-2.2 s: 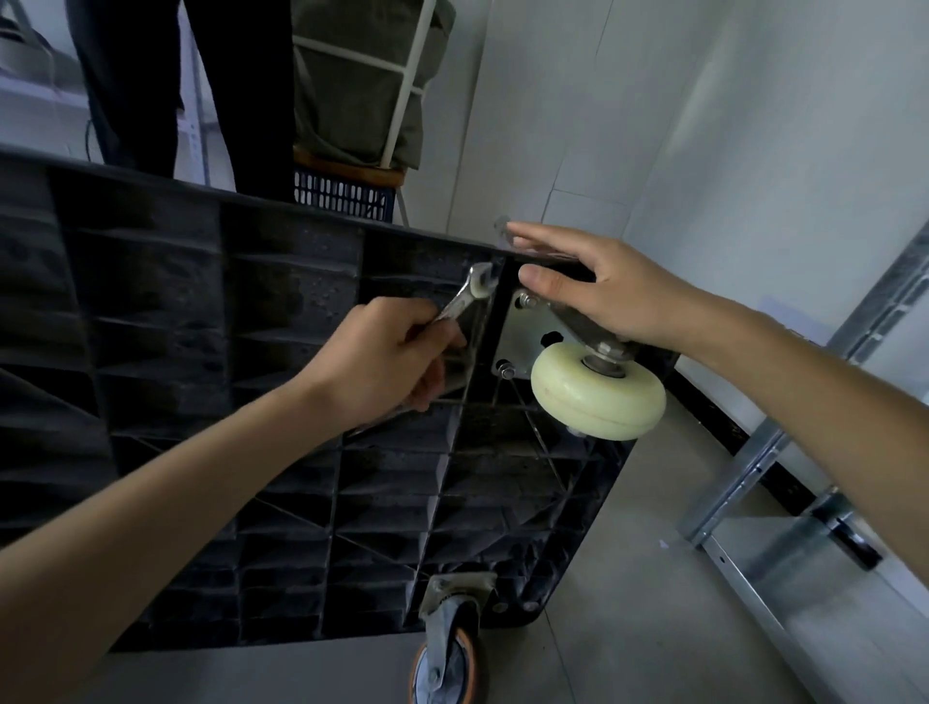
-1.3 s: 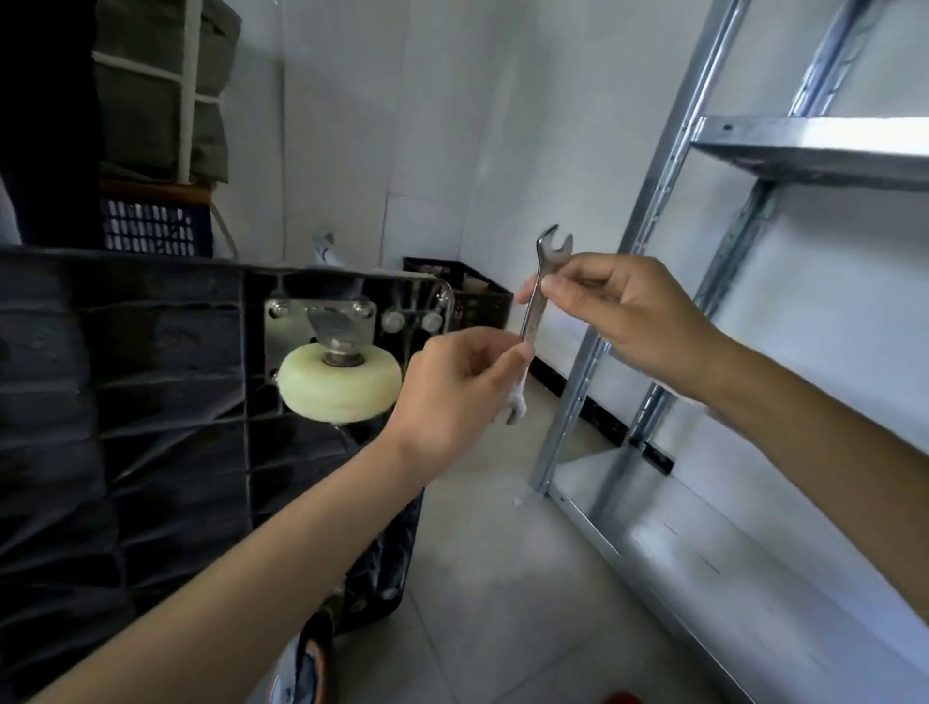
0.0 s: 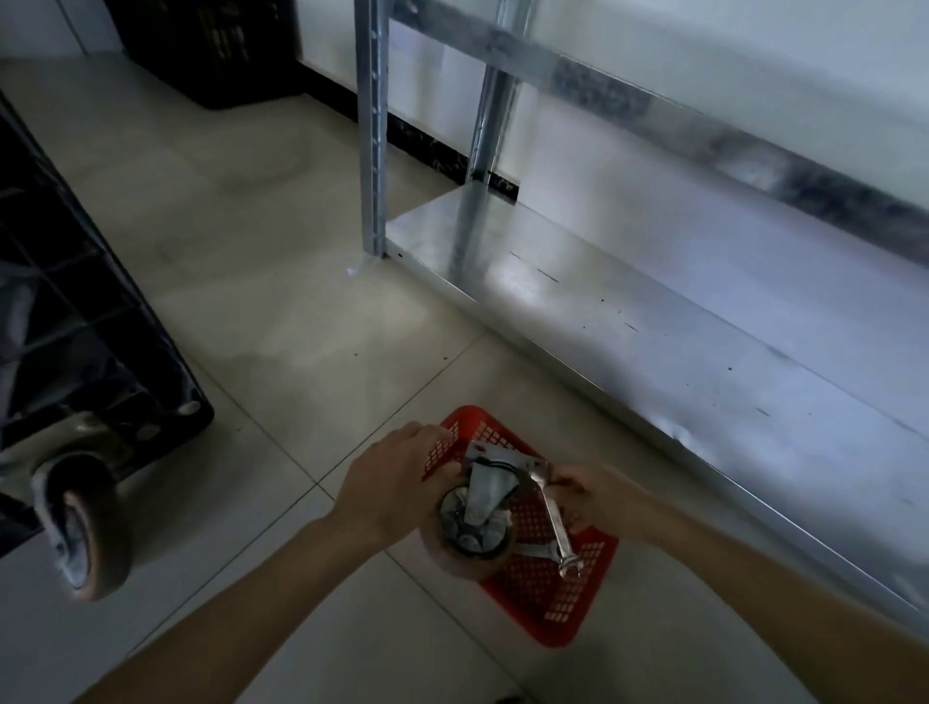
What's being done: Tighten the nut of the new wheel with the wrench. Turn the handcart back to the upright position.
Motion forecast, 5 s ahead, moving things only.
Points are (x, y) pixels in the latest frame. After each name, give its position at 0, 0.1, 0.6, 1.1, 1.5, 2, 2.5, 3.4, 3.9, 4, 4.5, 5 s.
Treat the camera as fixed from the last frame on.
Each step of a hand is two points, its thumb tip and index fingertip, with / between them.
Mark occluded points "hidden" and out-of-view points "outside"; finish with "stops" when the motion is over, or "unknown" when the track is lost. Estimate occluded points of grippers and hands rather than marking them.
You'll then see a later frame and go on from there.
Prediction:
silver open-end wrench: (555, 521) (551, 526) (540, 524) (541, 506) stops
platform handcart with grey handle: (65, 334) (65, 334) (65, 334) (65, 334) (65, 334) (65, 334) (65, 334) outside outside outside outside hidden
left hand: (460, 454)/(451, 428) (464, 458)/(454, 429) (454, 457)/(444, 430) (442, 446)/(435, 420) (415, 362)/(407, 319) outside unknown
right hand: (548, 492)/(554, 507) (552, 495)/(555, 510) (542, 504)/(549, 515) (548, 474)/(549, 482) (492, 378)/(492, 355) outside unknown

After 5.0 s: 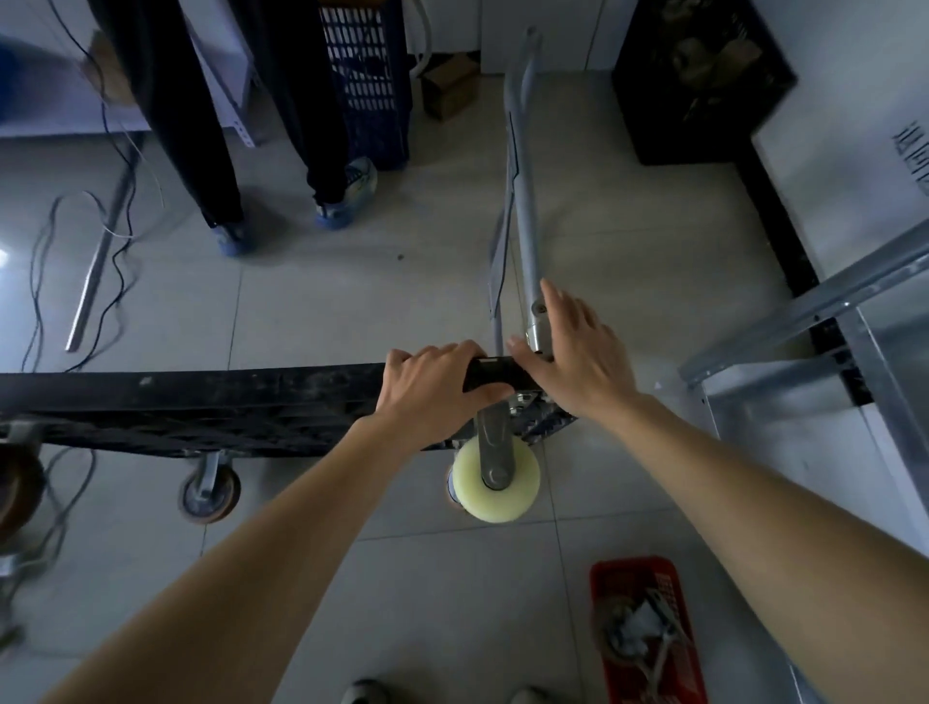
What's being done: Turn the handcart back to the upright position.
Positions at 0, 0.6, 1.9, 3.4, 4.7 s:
platform handcart with grey handle: (261, 406) (227, 500) (265, 673) outside outside
left hand: (507, 376)/(479, 358) (520, 528)/(495, 475) outside outside outside
right hand: (512, 335)/(548, 281) (516, 476)/(571, 389) (566, 543)/(582, 534) outside outside

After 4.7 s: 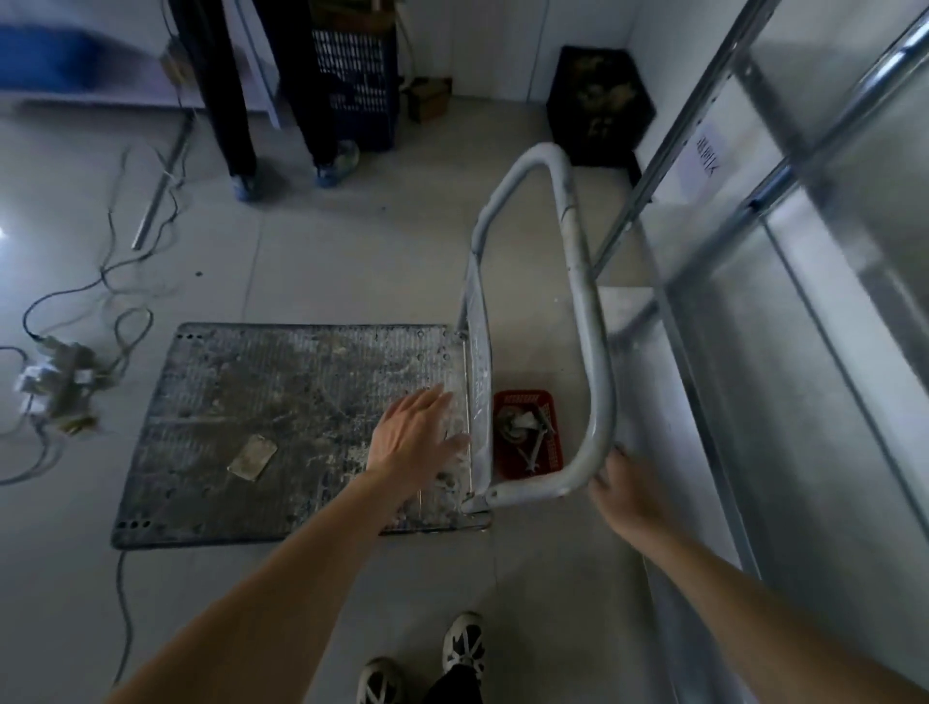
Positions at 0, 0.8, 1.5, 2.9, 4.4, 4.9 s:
platform handcart with grey handle: (305, 428) (305, 428) (305, 428) (288, 355) (46, 405) (16, 404)
left hand: (468, 425)/(451, 378) outside unknown
right hand: (583, 459)/(587, 462) outside unknown

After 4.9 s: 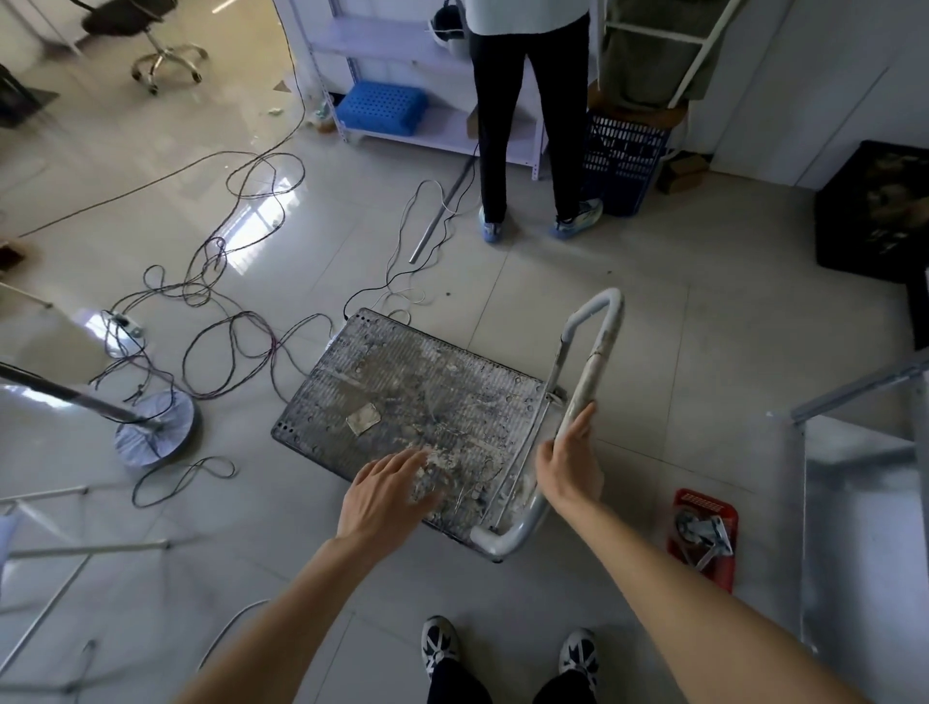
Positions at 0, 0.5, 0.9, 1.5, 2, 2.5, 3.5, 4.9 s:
platform handcart with grey handle: (418, 424) (413, 419) (426, 420) (454, 436) (505, 459) (572, 486) (663, 518) (600, 504)
left hand: (441, 481)/(424, 437) (435, 473)/(420, 433) (470, 454)/(451, 412) (515, 467)/(504, 421) (562, 487)/(546, 436) (612, 503)/(596, 452) (656, 530)/(637, 480) (611, 506)/(593, 451)
right hand: (551, 438)/(597, 402) (552, 436)/(598, 402) (569, 451)/(618, 408) (633, 473)/(685, 427) (717, 507)/(774, 460) (812, 548)/(889, 497) outside (848, 565)/outside

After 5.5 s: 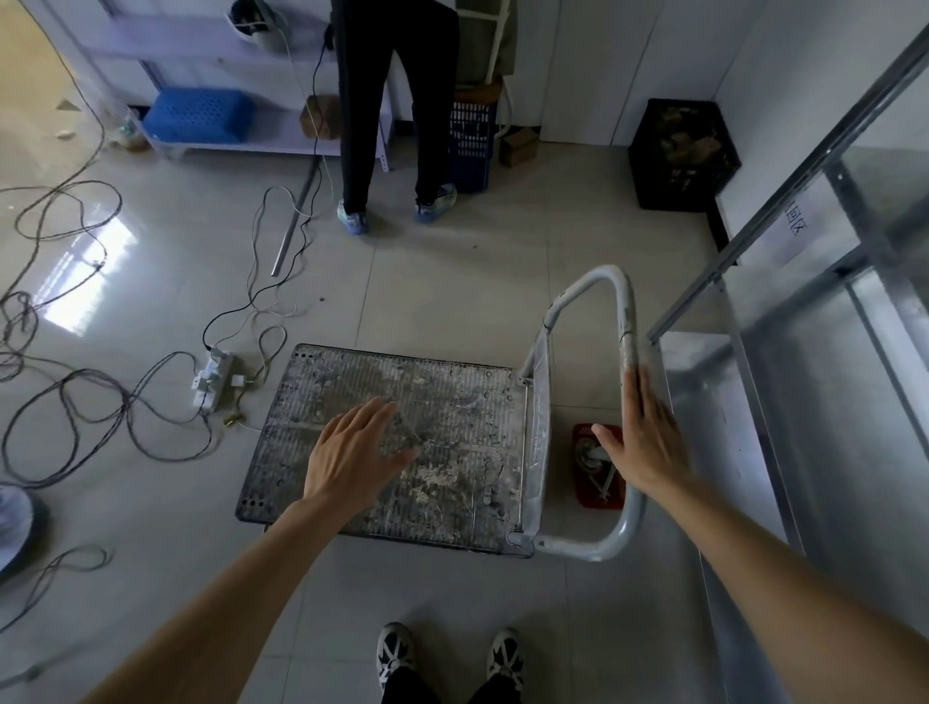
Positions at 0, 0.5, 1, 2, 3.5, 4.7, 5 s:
platform handcart with grey handle: (395, 443) (341, 439) (274, 428) (186, 415) (394, 441) (501, 448) (494, 449)
left hand: (419, 446)/(391, 401) (382, 443)/(357, 394) (335, 444)/(312, 402) (248, 447)/(227, 410) (471, 427)/(452, 375) (531, 422)/(513, 376) (515, 423)/(497, 376)
right hand: (592, 429)/(635, 367) (523, 421)/(565, 361) (426, 406)/(463, 348) (312, 395)/(344, 337) (564, 418)/(600, 368) (733, 436)/(767, 386) (717, 431)/(755, 382)

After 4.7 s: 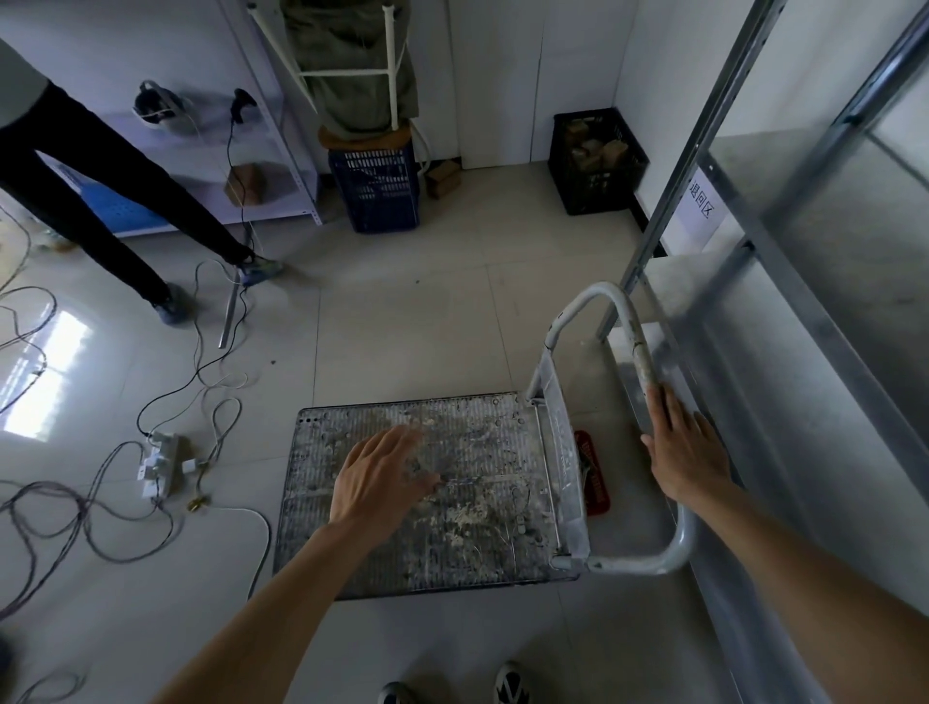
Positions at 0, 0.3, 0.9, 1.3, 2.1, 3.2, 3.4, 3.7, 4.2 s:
platform handcart with grey handle: (428, 491) (419, 494) (349, 507) (295, 524) (210, 555) (249, 539) (280, 534) (322, 525) (387, 514)
left hand: (435, 465)/(416, 421) (421, 469)/(402, 424) (392, 484)/(370, 440) (401, 526)/(383, 472) (373, 594)/(362, 596) (427, 546)/(416, 514) (457, 545)/(445, 519) (511, 544)/(494, 515) (600, 543)/(590, 512)
right hand: (642, 435)/(661, 381) (625, 433)/(647, 380) (539, 477)/(573, 409) (469, 500)/(502, 438) (347, 522)/(371, 456) (394, 478)/(407, 418) (420, 477)/(432, 416) (476, 473)/(487, 413) (567, 465)/(576, 406)

